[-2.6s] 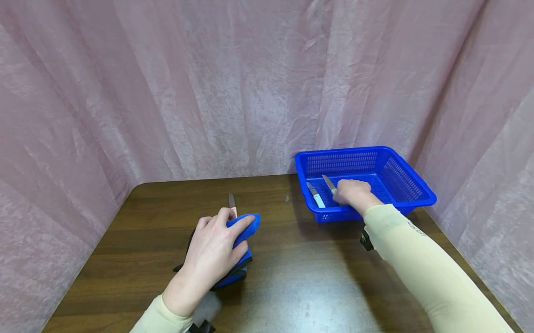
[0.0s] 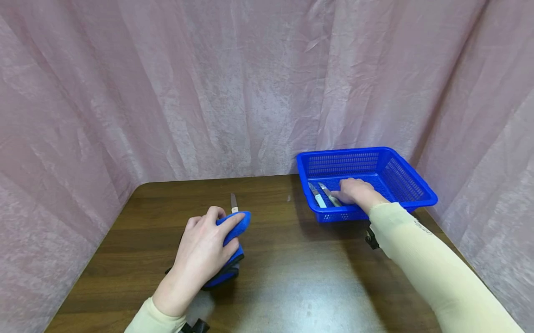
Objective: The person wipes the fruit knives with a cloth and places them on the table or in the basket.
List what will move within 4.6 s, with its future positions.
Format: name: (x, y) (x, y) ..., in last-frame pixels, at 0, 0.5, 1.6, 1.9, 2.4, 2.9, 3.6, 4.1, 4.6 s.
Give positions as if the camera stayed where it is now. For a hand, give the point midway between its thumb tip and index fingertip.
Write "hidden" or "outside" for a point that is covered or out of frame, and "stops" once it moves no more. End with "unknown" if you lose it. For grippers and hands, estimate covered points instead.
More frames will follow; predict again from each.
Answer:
blue cloth with black trim: (230, 248) (226, 248) (219, 251) (216, 251) (208, 250) (203, 249) stops
left hand: (236, 224) (233, 225) (224, 227) (220, 226) (213, 225) (208, 225) stops
right hand: (335, 190) (334, 181) (319, 183) (309, 186) (284, 196) (257, 213) (237, 233) unknown

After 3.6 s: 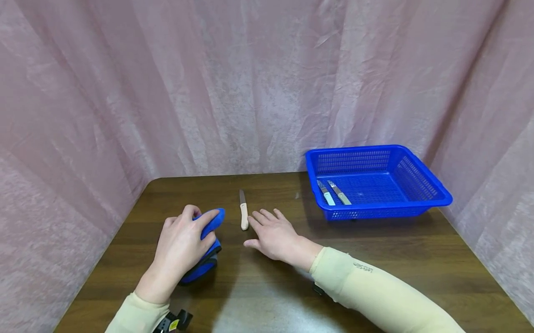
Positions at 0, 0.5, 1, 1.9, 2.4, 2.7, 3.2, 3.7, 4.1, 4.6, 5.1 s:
blue cloth with black trim: (208, 244) (209, 244) (210, 243) (222, 244) (235, 240) (243, 238) (249, 236) stops
fruit knife with cream handle: (244, 209) (244, 209) (243, 208) (255, 215) (268, 218) (277, 219) stops
left hand: (212, 220) (214, 220) (215, 219) (227, 220) (242, 217) (250, 217) (255, 214) stops

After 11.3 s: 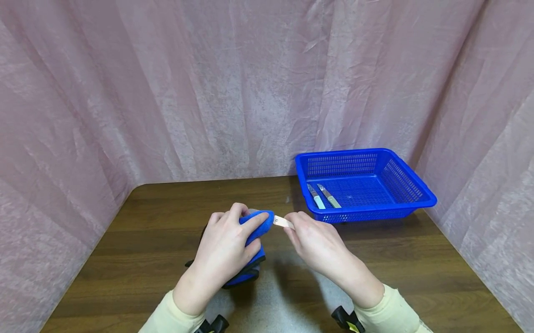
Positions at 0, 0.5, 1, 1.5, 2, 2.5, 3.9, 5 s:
blue cloth with black trim: (251, 248) (249, 247) (243, 243) (237, 240) (232, 237) (237, 240) (240, 242) (233, 237)
left hand: (260, 225) (257, 224) (250, 220) (243, 216) (236, 213) (243, 216) (246, 218) (237, 212)

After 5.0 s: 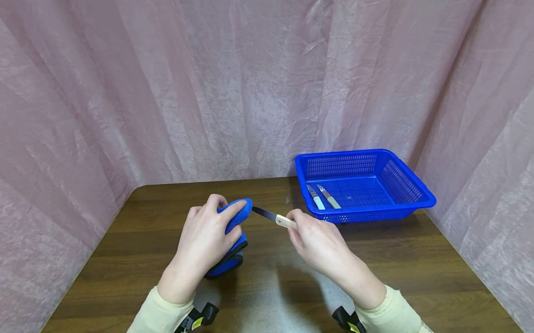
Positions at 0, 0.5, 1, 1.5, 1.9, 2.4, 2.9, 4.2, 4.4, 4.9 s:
blue cloth with black trim: (234, 238) (234, 237) (235, 235) (236, 235) (240, 237) (250, 244) (252, 248) (242, 242) (239, 241) (235, 239)
left hand: (237, 213) (239, 211) (240, 211) (241, 210) (246, 214) (257, 222) (261, 225) (248, 218) (245, 217) (239, 214)

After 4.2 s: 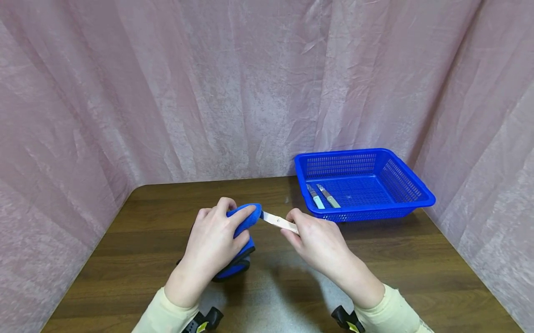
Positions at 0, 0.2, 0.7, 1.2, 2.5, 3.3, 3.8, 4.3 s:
blue cloth with black trim: (241, 241) (239, 240) (234, 238) (231, 237) (248, 246) (240, 242) (237, 240) (232, 238)
left hand: (248, 217) (245, 217) (239, 214) (236, 211) (257, 224) (247, 219) (242, 216) (237, 212)

